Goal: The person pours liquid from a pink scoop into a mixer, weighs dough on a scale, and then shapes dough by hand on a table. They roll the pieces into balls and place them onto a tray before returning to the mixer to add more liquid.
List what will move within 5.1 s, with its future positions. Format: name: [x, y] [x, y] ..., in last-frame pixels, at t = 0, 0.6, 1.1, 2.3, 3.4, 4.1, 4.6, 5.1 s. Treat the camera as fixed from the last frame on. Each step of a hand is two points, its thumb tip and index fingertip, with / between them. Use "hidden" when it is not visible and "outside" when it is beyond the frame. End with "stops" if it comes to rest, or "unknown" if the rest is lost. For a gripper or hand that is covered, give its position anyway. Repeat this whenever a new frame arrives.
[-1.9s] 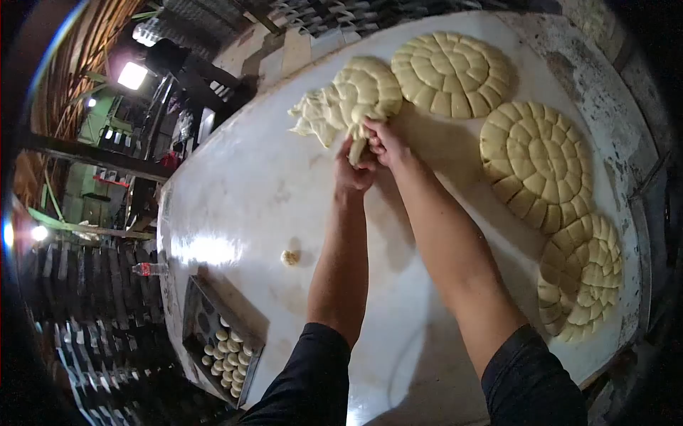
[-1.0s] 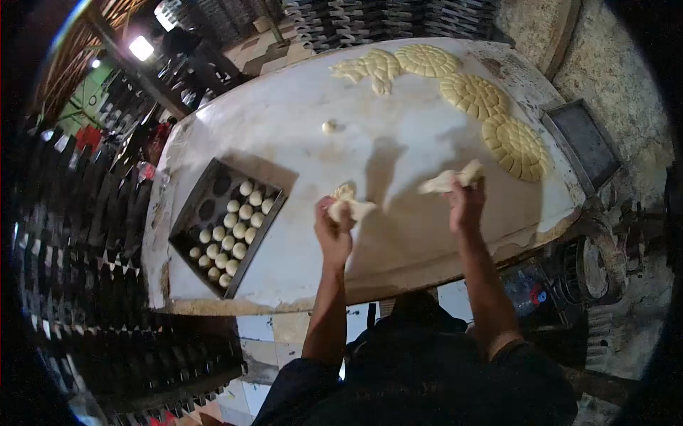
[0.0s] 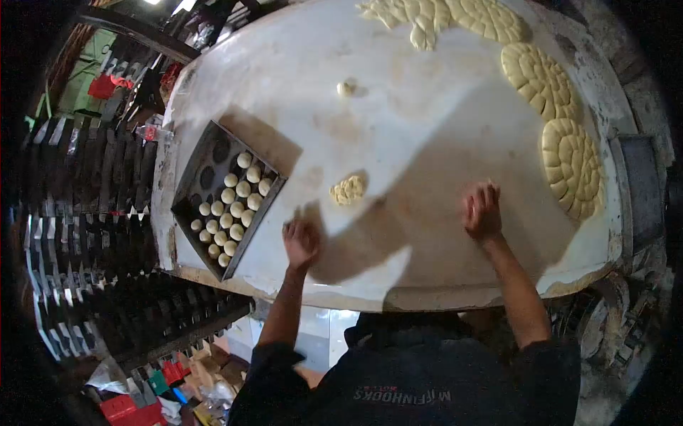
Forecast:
lumpy dough scrap: [347, 190] [345, 191] [272, 226] [373, 204] [373, 204] [373, 204] [370, 200] [420, 240]
small dough piece: hidden hidden hidden [433, 247] [472, 233] hidden hidden hidden
left hand: [317, 235]/[314, 228] [327, 216]/[325, 211] [245, 241]/[254, 232] [434, 252]/[432, 241] [333, 243]/[332, 236] [280, 239]/[284, 231] [304, 224]/[308, 212] [412, 249]/[412, 244]
right hand: [467, 205]/[473, 200] [356, 190]/[353, 179] [251, 232]/[257, 229] [435, 247]/[441, 247] [461, 231]/[466, 228] [314, 194]/[315, 187] [368, 220]/[375, 213] [422, 248]/[431, 245]

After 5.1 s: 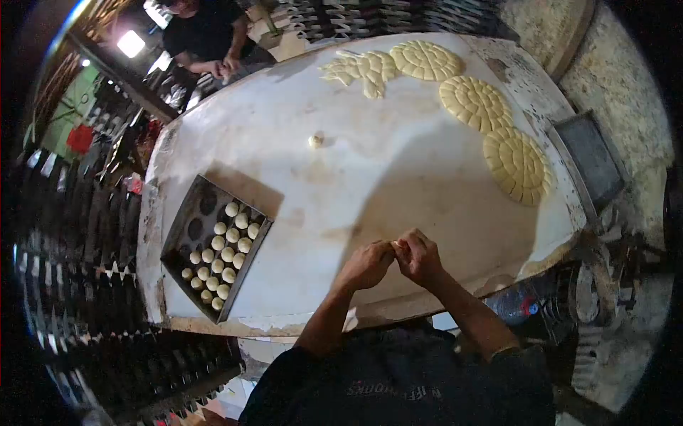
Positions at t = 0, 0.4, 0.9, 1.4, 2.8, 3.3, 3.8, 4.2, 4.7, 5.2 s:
lumpy dough scrap: [395, 247] [336, 205] [333, 200] stops
small dough piece: hidden hidden hidden hidden [378, 86] [376, 103] [478, 187] [477, 196] [459, 215] hidden
small dough piece: hidden hidden hidden hidden hidden hidden [386, 84] [374, 96] [382, 211] hidden
left hand: [390, 250]/[389, 248] [342, 245]/[332, 235] [344, 254]/[338, 248] [331, 263]/[331, 255] [374, 125]/[364, 110] [380, 126]/[369, 123] [395, 91]/[388, 79] [386, 80]/[375, 75] [379, 205]/[374, 211] [361, 257]/[359, 255]
right hand: [398, 245]/[404, 243] [418, 243]/[422, 239] [394, 257]/[397, 246] [397, 229]/[401, 227] [480, 203]/[481, 206] [482, 188]/[484, 189] [472, 206]/[474, 203] [465, 215]/[469, 207] [460, 218]/[460, 219] [414, 241]/[418, 232]

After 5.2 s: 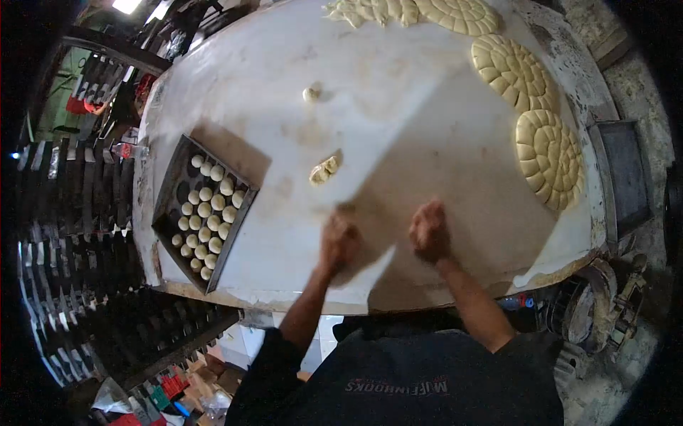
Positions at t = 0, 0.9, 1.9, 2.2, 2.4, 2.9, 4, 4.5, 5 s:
small dough ball: hidden hidden [259, 270] hidden hidden hidden [160, 255] hidden hidden
left hand: [353, 242]/[351, 239] [321, 211]/[319, 203] [266, 273]/[272, 268] [265, 260]/[257, 249] [293, 231]/[283, 228] [293, 238]/[293, 230] [165, 258]/[158, 251] [211, 320]/[209, 320] [232, 337]/[229, 335]
right hand: [416, 232]/[422, 222] [417, 184]/[425, 185] [312, 224]/[320, 217] [381, 249]/[390, 241] [342, 228]/[351, 221] [350, 207]/[356, 206] [212, 228]/[221, 228] [250, 254]/[249, 250] [251, 249]/[249, 248]

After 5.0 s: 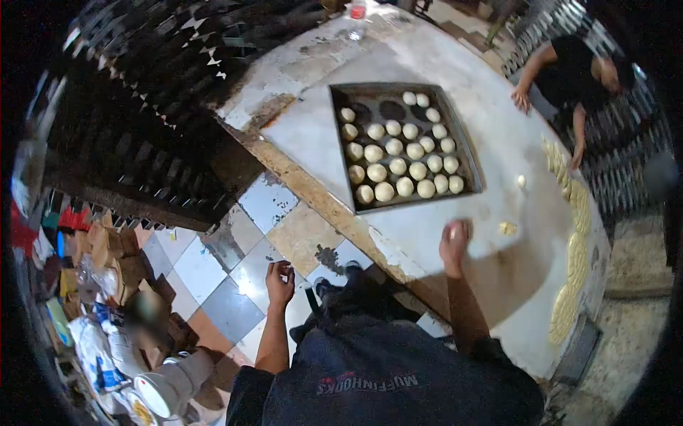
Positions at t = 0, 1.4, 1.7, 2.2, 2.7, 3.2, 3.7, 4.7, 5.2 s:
left hand: [291, 270]/[289, 266] outside outside outside outside outside outside outside outside
right hand: [449, 227]/[452, 226] [184, 375]/[182, 373] [136, 382]/[136, 380] unknown

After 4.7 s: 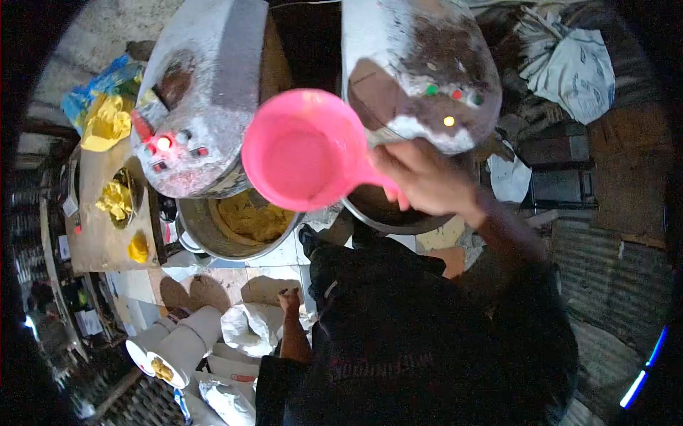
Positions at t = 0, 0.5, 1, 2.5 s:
pink plastic scoop: [307, 149] [375, 202] [376, 200] [367, 206]
left hand: [295, 287]/[285, 288] [292, 269]/[280, 265] [286, 271]/[276, 269] [296, 271]/[292, 272]
right hand: [368, 153]/[370, 171] [412, 213]/[406, 221] [407, 212]/[402, 217] [399, 213]/[395, 224]

